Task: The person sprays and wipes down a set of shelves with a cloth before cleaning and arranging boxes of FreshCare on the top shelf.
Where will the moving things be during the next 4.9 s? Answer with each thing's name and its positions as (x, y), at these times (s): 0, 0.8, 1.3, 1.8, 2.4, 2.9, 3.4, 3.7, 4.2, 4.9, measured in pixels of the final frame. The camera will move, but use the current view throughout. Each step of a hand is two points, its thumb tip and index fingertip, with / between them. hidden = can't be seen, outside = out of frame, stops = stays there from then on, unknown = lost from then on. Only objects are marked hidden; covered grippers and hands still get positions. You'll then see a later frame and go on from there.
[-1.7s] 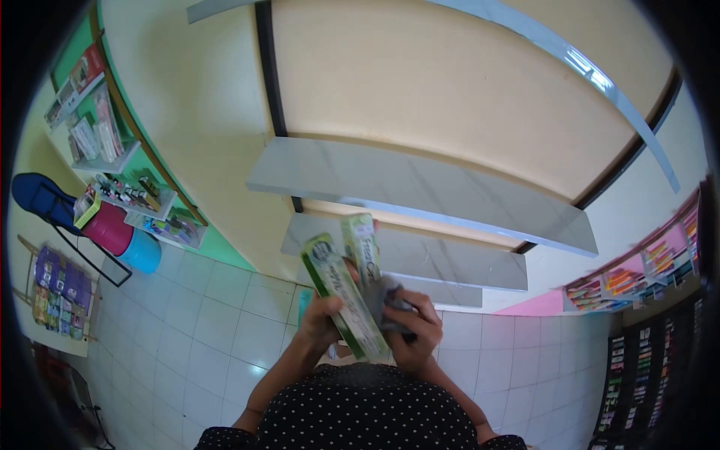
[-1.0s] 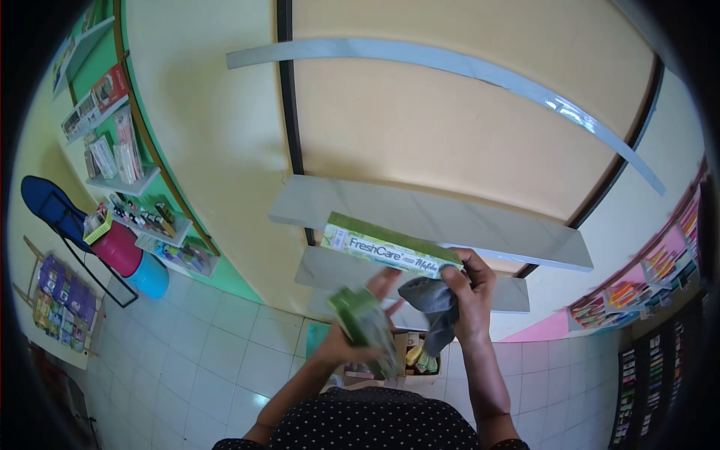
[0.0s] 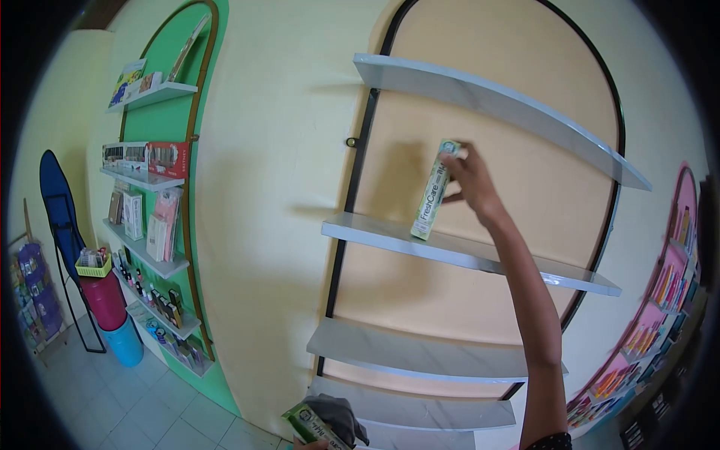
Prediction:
green FreshCare box: (434, 189) (406, 32) (399, 28) (392, 25) (389, 25) hidden hidden hidden hidden hidden
green FreshCare box: (315, 430) (263, 414) (269, 415) (274, 416) (275, 417) (316, 426) (376, 427) (367, 409) (380, 419) (401, 416)
green FreshCare box: hidden hidden hidden hidden hidden hidden (353, 413) (345, 400) (363, 412) (363, 426)
gray cleaning cloth: (338, 417) (287, 409) (294, 410) (300, 410) (301, 411) (332, 398) (387, 404) (385, 418) (396, 393) (381, 407)
left hand: (348, 440)/(347, 418) (293, 428)/(292, 413) unknown
right hand: (442, 155)/(449, 146) (395, 46)/(402, 51) unknown

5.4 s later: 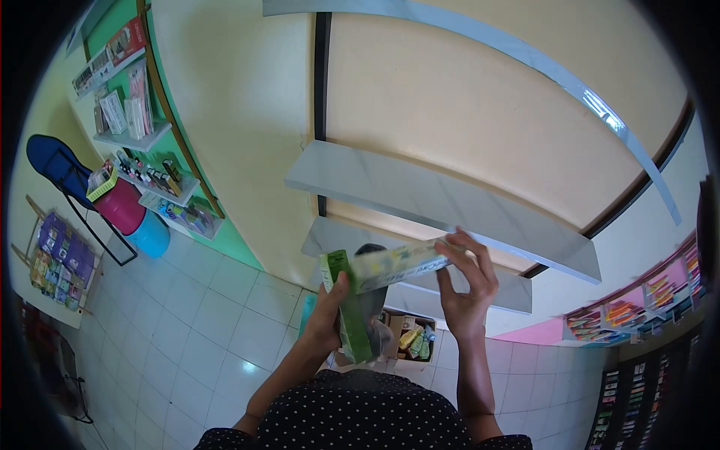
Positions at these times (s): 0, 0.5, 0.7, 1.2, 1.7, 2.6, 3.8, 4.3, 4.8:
green FreshCare box: (401, 263) (417, 243) (428, 246) (432, 253) (418, 284) hidden hidden outside (297, 307)
green FreshCare box: (348, 307) (366, 312) (354, 299) (352, 300) (330, 292) (291, 280) (262, 11) (197, 157) (256, 359)
gray cleaning cloth: (372, 287) (384, 292) (375, 285) (376, 303) (355, 285) (317, 264) (268, 22) (223, 172) (260, 350)
left hand: (339, 271)/(367, 274) (394, 301)/(392, 289) (394, 304)/(383, 286) (391, 305)/(375, 288) (368, 296)/(356, 263) (318, 286)/(314, 269) outside (194, 150)/(195, 145) (254, 339)/(256, 342)
right hand: (449, 264)/(439, 249) (417, 287)/(400, 260) (426, 286)/(415, 249) (437, 280)/(433, 232) (449, 287)/(454, 274) unknown

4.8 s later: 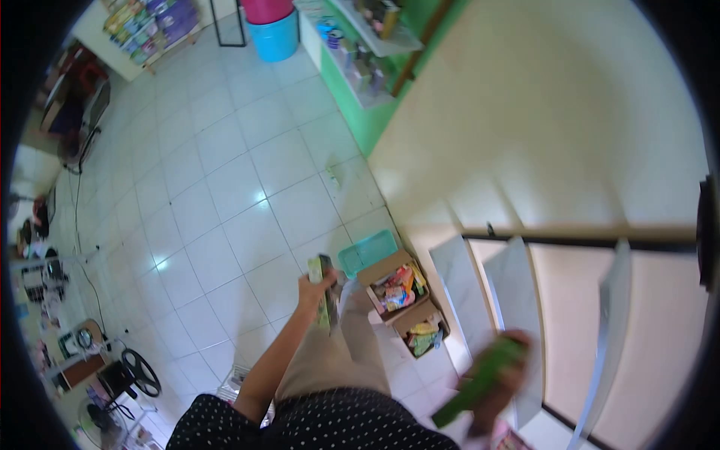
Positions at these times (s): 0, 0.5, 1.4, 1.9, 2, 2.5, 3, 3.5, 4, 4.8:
green FreshCare box: (333, 172) (333, 172) (337, 210) (387, 210) (414, 243) (526, 342) (583, 242) (587, 241) (536, 247) (490, 236)
green FreshCare box: (478, 382) (345, 222) (347, 230) (505, 370) (534, 423) (612, 446) (616, 436) (636, 417) hidden hidden
green FreshCare box: (319, 292) (324, 270) (322, 227) (374, 286) (404, 338) outside (572, 412) (585, 392) (536, 320) (476, 279)
gray cleaning cloth: (332, 287) (327, 257) (326, 212) (417, 321) (465, 279) outside (566, 424) (598, 394) (594, 298) (542, 270)
left hand: (337, 272)/(333, 272) (333, 260)/(331, 261) (331, 216)/(330, 215) (400, 265)/(395, 233) (437, 330)/(430, 273) (538, 447)/(561, 429) (635, 372)/(650, 351) (637, 346)/(653, 326) (563, 314)/(583, 290) (497, 294)/(531, 253)
right hand: (507, 366)/(514, 339) (339, 227)/(344, 224) (348, 222)/(336, 218) (540, 328)/(531, 294) (590, 376)/(577, 345) unknown

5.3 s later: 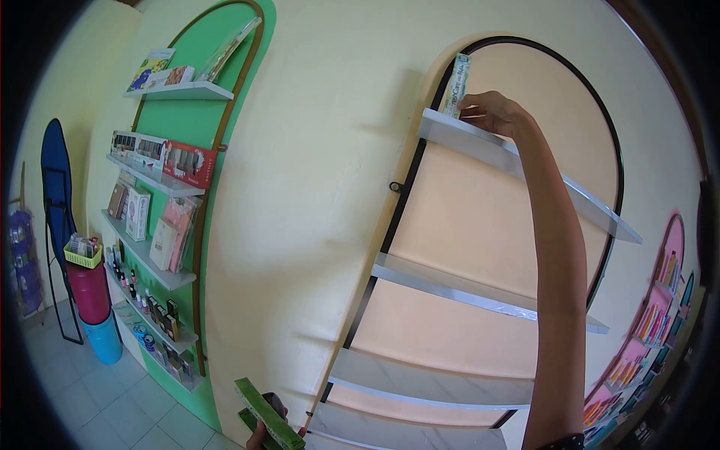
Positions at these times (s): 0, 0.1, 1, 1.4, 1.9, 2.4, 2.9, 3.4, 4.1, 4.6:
green FreshCare box: (269, 415) (269, 415) (272, 417) (273, 416) (272, 417) (273, 419) (272, 420) (293, 403) (558, 112) (558, 97)
green FreshCare box: (254, 426) (254, 425) (262, 431) (263, 432) (263, 433) (263, 435) (262, 437) (282, 431) (303, 430) (266, 424)
gray cleaning cloth: (273, 404) (274, 404) (277, 405) (277, 405) (277, 406) (277, 407) (276, 409) outside (309, 396) (277, 399)
left hand: (259, 421)/(271, 404) (259, 422)/(271, 403) (260, 425)/(277, 405) (261, 426)/(276, 406) (262, 427)/(277, 406) (260, 429)/(275, 408) (261, 427)/(271, 405) (292, 416)/(290, 401) (309, 411)/(309, 402) (285, 413)/(276, 404)
right hand: (460, 104)/(459, 107) (460, 104)/(459, 107) (460, 105)/(459, 108) (460, 103)/(458, 107) (462, 104)/(460, 106) (458, 102)/(457, 107) (459, 100)/(457, 105) (438, 260)/(429, 257) (541, 141)/(535, 141) (575, 106)/(573, 114)

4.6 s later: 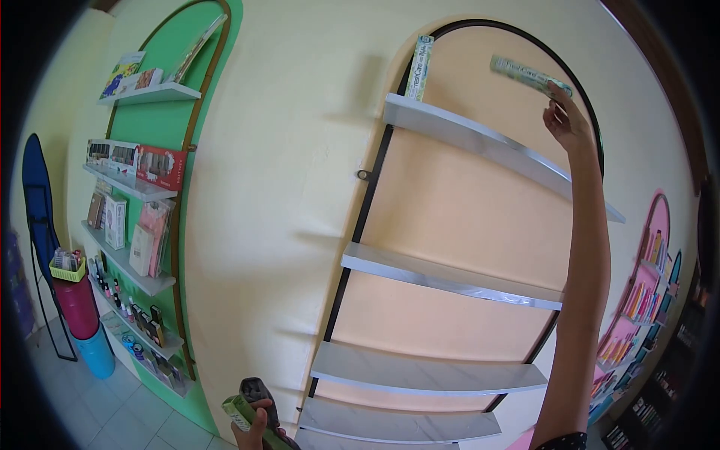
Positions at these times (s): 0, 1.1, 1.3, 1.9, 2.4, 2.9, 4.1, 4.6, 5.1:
green FreshCare box: (531, 77) (459, 85) (447, 79) (442, 76) stops
green FreshCare box: (251, 423) (248, 430) (248, 430) (250, 430) (249, 430) (257, 439) (311, 421) (339, 403) (355, 393)
gray cleaning cloth: (259, 397) (255, 405) (255, 404) (255, 403) (254, 403) (255, 406) (332, 390) (346, 374) (334, 394)
left hand: (267, 411)/(260, 402) (261, 419)/(250, 410) (263, 418)/(249, 410) (262, 418)/(250, 409) (263, 417)/(254, 411) (257, 417)/(251, 409) (288, 390)/(334, 376) (327, 373)/(350, 376) (351, 386)/(352, 385)
right hand: (548, 84)/(547, 93) (461, 95)/(456, 99) (449, 89)/(444, 94) (440, 83)/(436, 92) (442, 83)/(438, 92) (488, 79)/(485, 79) (353, 426)/(345, 411) (353, 440)/(362, 411) (375, 418)/(365, 404)

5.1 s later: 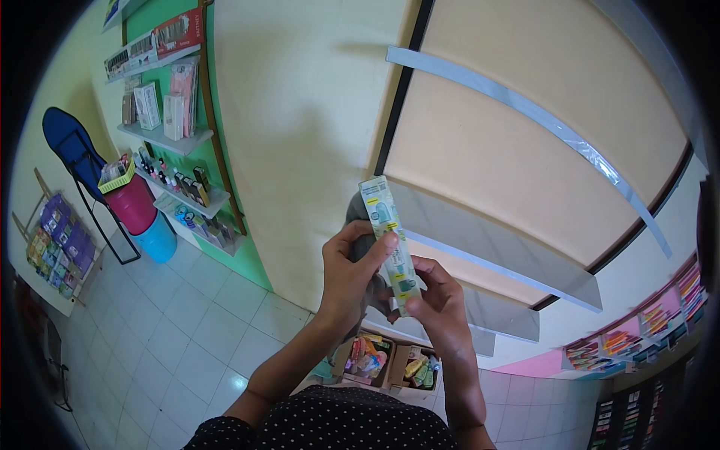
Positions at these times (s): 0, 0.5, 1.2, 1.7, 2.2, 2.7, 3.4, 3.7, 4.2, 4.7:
green FreshCare box: (391, 245) (401, 235) (399, 234) (397, 225) hidden hidden hidden hidden hidden hidden
gray cleaning cloth: (363, 242) (366, 239) (374, 255) (367, 256) (355, 252) (312, 263) (315, 263) (317, 261) (318, 260) (380, 314)
left hand: (386, 233)/(391, 233) (397, 239)/(394, 236) (392, 230)/(413, 231) (384, 224)/(400, 226) (358, 268)/(373, 259) (317, 278)/(328, 268) (323, 278)/(333, 267) (325, 277)/(335, 265) (324, 276)/(335, 266) (380, 338)/(389, 314)
right hand: (411, 286)/(403, 263) (431, 271)/(403, 260) (400, 303)/(400, 265) (408, 294)/(416, 250) unknown

